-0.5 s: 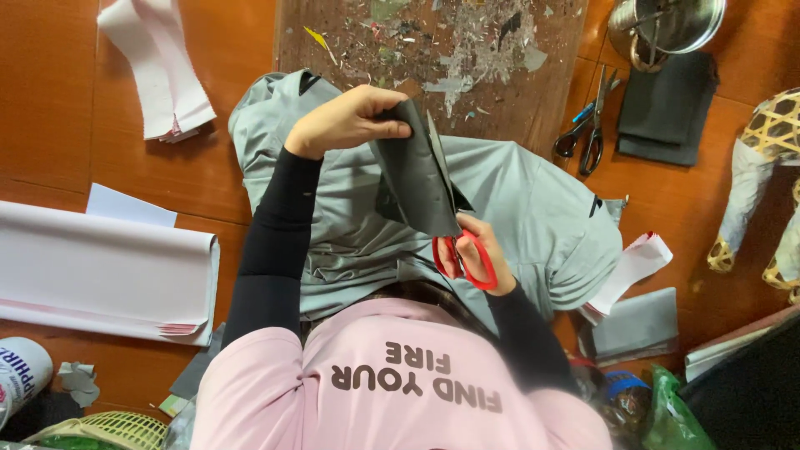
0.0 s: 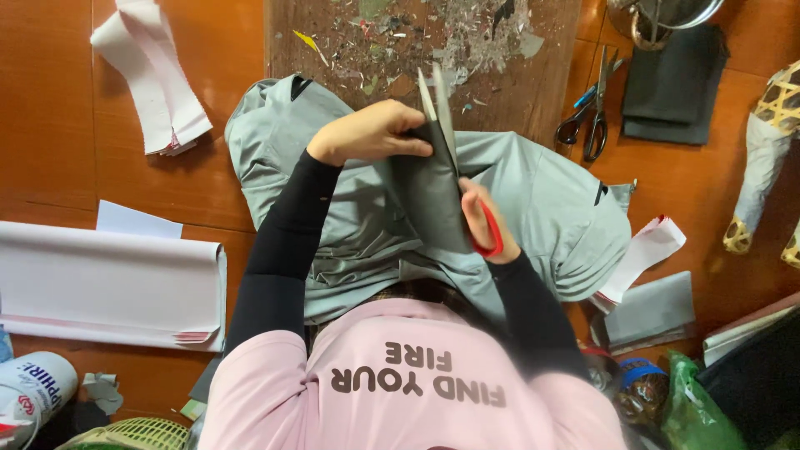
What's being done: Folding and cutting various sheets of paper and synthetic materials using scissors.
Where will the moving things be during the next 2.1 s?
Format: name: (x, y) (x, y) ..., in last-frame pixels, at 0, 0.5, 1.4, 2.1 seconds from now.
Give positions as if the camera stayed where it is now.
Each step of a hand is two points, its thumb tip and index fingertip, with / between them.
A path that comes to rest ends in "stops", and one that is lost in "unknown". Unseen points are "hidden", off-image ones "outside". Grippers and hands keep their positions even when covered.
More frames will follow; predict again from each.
red-handled scissors: (464, 181) (521, 77) (537, 90) (537, 90)
dark gray folded sheet: (425, 188) (409, 88) (726, 142) (709, 117)
left hand: (427, 152)/(406, 139) (358, 59)/(369, 47) (455, 138)/(460, 135) (448, 155)/(431, 101)
right hand: (470, 201)/(458, 181) (506, 95)/(521, 85) (693, 188)/(697, 182) outside

